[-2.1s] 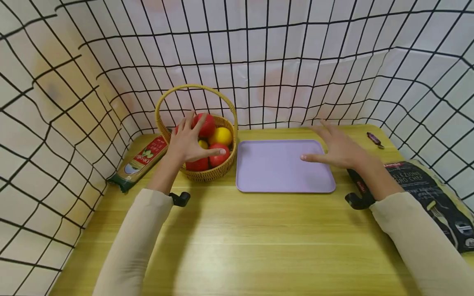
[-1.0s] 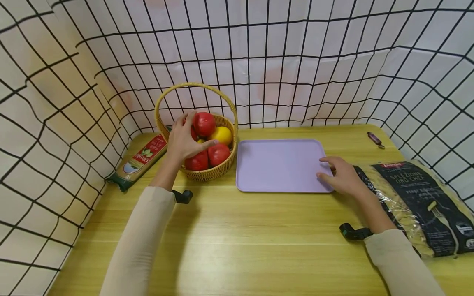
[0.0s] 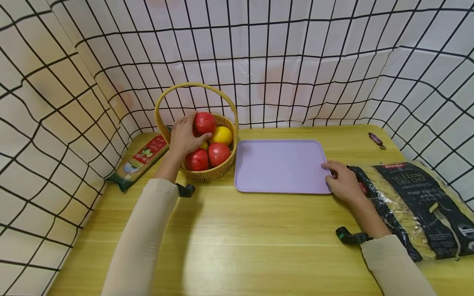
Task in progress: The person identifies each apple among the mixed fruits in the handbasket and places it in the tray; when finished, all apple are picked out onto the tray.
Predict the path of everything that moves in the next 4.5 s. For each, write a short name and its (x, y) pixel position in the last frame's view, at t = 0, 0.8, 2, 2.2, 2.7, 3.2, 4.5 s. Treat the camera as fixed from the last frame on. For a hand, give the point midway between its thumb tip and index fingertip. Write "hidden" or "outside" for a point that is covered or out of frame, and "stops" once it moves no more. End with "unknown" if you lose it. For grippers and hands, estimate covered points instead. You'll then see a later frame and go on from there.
red apple: (204, 124) (203, 125) (231, 142) (242, 144) (262, 149) (262, 145) (261, 145)
left hand: (207, 123) (206, 122) (237, 139) (249, 141) (268, 146) (267, 141) (267, 143)

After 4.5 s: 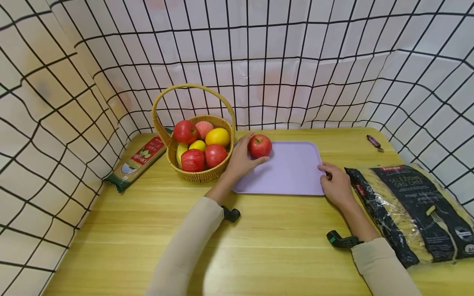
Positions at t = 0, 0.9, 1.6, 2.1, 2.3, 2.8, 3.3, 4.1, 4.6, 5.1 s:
red apple: (185, 132) (185, 132) (185, 132) (185, 132) (185, 132) (187, 131) (188, 132) (190, 133) (191, 134) (204, 136)
left hand: (265, 144) (231, 139) (204, 133) (197, 129) (196, 129) (196, 127) (198, 128) (198, 129) (200, 130) (212, 132)

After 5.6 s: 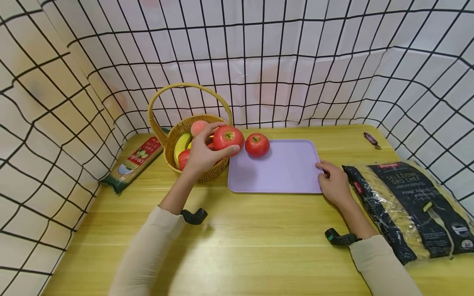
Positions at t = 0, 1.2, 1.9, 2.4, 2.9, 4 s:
red apple: (228, 141) (290, 144) stops
left hand: (235, 136) (293, 136) (291, 138) (294, 135) (279, 142) (216, 152)

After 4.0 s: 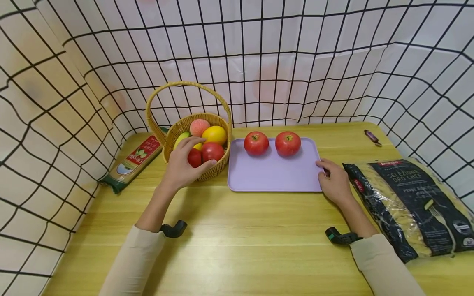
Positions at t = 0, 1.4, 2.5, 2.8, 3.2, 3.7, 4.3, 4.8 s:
red apple: (192, 159) (191, 158) (189, 156) (188, 156) (189, 155) (196, 152) (222, 153) (244, 159)
left hand: (215, 151) (205, 156) (200, 153) (199, 153) (199, 150) (205, 146) (229, 149) (252, 156)

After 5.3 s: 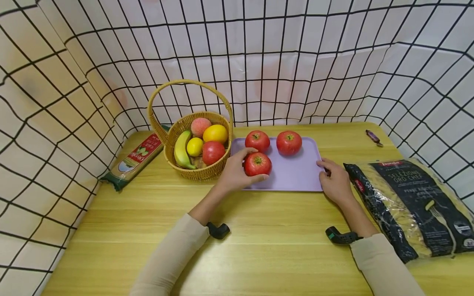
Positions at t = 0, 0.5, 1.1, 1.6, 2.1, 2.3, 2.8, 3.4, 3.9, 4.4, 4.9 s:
left hand: (266, 164) (266, 165) (254, 159) (226, 147) (217, 145) (217, 146) (218, 147) (221, 146) (220, 145) (218, 144) (217, 142)

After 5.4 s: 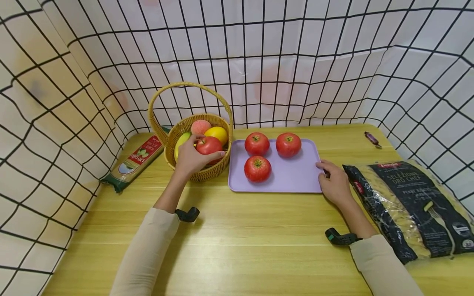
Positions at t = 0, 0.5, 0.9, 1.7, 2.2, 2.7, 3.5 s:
red apple: (210, 149) (207, 146) (216, 144) (256, 148) (278, 157) (295, 166) (294, 167)
left hand: (217, 145) (216, 143) (226, 139) (265, 144) (286, 151) (301, 160) (301, 162)

